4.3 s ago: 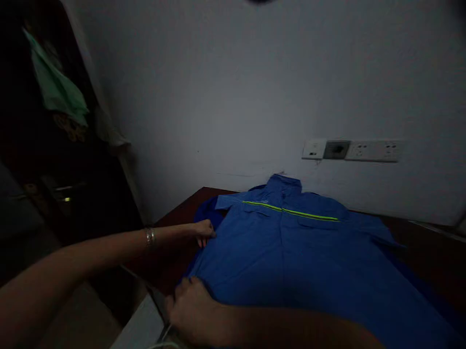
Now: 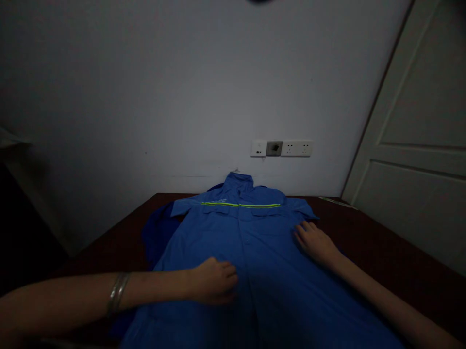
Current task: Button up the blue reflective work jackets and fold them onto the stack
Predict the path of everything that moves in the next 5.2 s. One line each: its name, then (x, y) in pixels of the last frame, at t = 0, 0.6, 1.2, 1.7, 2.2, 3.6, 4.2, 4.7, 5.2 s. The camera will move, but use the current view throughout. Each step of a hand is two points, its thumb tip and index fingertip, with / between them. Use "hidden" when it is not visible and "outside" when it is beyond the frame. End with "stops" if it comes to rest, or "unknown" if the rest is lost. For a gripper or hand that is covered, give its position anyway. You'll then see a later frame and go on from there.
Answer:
light blue reflective work jacket: (242, 252) (242, 252) (242, 252) (242, 252) (242, 252) (242, 252) (242, 252) (236, 243) (235, 239)
left hand: (233, 299)/(228, 288) outside/(258, 343) (239, 252)/(239, 246) (210, 228)/(210, 222) (221, 212)/(221, 206) (224, 200)/(222, 199) (228, 199)/(224, 194) (222, 185)/(222, 186) (218, 180)/(218, 181)
right hand: (294, 234)/(296, 231) (274, 226)/(273, 218) (256, 235)/(253, 222) (196, 341)/(177, 304) (228, 227)/(223, 213) (245, 205)/(244, 201) (245, 205)/(244, 201) (245, 205)/(244, 202) (245, 182)/(243, 182)

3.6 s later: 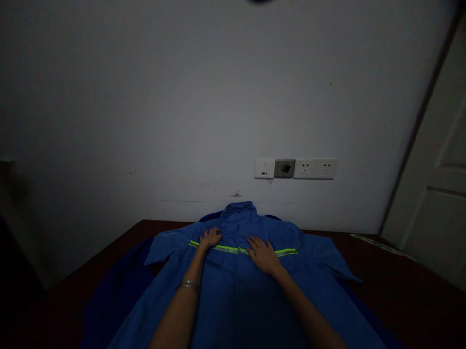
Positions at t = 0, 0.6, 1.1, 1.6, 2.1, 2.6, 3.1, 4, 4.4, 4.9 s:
left hand: (221, 235)/(220, 231) (227, 233)/(222, 225) (219, 215)/(219, 216) (213, 209)/(214, 210) (216, 211)/(216, 211) (215, 211)/(216, 212) (216, 209)/(218, 210) (220, 212)/(224, 212) (232, 216)/(233, 209) (230, 212)/(232, 211)
right hand: (248, 249)/(247, 240) (248, 248)/(247, 239) (248, 248)/(247, 240) (248, 212)/(246, 211) (243, 207)/(244, 205) (241, 209)/(242, 207) (241, 208)/(242, 209) (243, 211)/(241, 212) (240, 211)/(239, 213) (243, 210)/(243, 208)

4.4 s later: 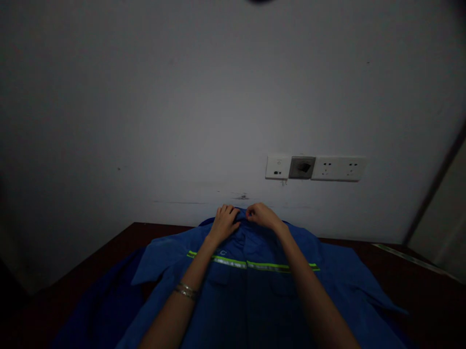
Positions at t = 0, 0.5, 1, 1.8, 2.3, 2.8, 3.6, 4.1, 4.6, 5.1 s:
light blue reflective work jacket: (245, 308) (246, 310) (247, 311) (247, 312) (246, 317) (244, 317) (245, 309) (246, 308) (246, 311) (246, 318)
right hand: (249, 218)/(247, 219) (253, 217)/(252, 214) (266, 218)/(260, 209) (251, 231)/(246, 230) (269, 240)/(262, 238) (291, 240)/(284, 236) (273, 218)/(269, 216) (277, 218)/(279, 212) (263, 214)/(262, 212) (249, 219)/(248, 217)

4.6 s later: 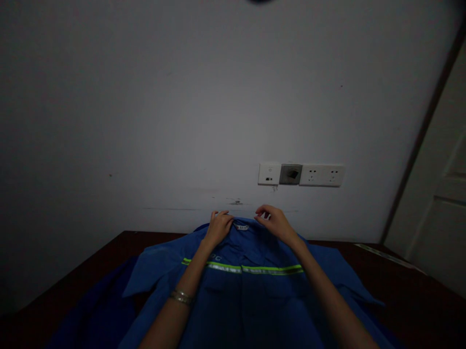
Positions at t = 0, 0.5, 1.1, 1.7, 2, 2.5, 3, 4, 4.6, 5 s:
left hand: (232, 221)/(235, 220) (233, 223)/(236, 219) (224, 227)/(219, 229) (215, 222)/(213, 226) (215, 224)/(212, 228) (223, 223)/(218, 223) (228, 224)/(226, 226) (225, 218)/(226, 218) stops
right hand: (257, 219)/(256, 216) (243, 224)/(242, 222) (244, 221)/(242, 221) (249, 219)/(246, 220) (248, 219)/(247, 220) (249, 216)/(246, 215) (246, 221)/(242, 213) (225, 247)/(225, 246) (247, 228)/(247, 223) (252, 228)/(250, 222)

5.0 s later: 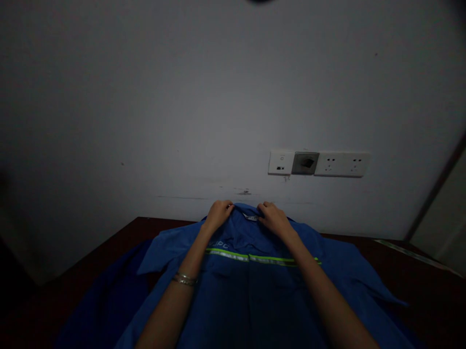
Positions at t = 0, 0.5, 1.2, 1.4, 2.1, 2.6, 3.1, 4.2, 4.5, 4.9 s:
left hand: (234, 206)/(235, 208) (244, 210)/(242, 206) (254, 215)/(255, 214) (252, 212)/(253, 212) (247, 208)/(248, 207) (251, 209)/(252, 208) (250, 208)/(250, 207) (278, 239)/(269, 231) (281, 239)/(270, 227) (276, 241)/(271, 226)
right hand: (261, 218)/(258, 212) (263, 210)/(259, 210) (266, 217)/(265, 214) (270, 225)/(274, 221) (279, 223)/(280, 224) (270, 222)/(270, 214) (267, 209)/(264, 205) (269, 201)/(268, 202) stops

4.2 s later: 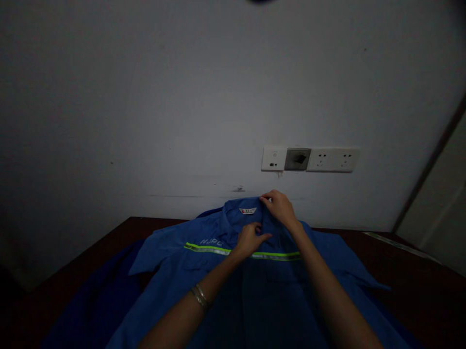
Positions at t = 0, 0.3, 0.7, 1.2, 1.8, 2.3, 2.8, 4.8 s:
left hand: (271, 236)/(263, 227) (274, 235)/(264, 224) (269, 237)/(265, 223) (231, 209)/(227, 201) (220, 202)/(222, 202) (225, 206)/(227, 203) (230, 209)/(229, 206) unknown
right hand: (262, 198)/(262, 199) (262, 197)/(261, 198) (263, 197)/(262, 198) (264, 200)/(263, 201) (266, 209)/(264, 205) (264, 204)/(264, 199) (266, 208)/(268, 199) (268, 209)/(266, 212)

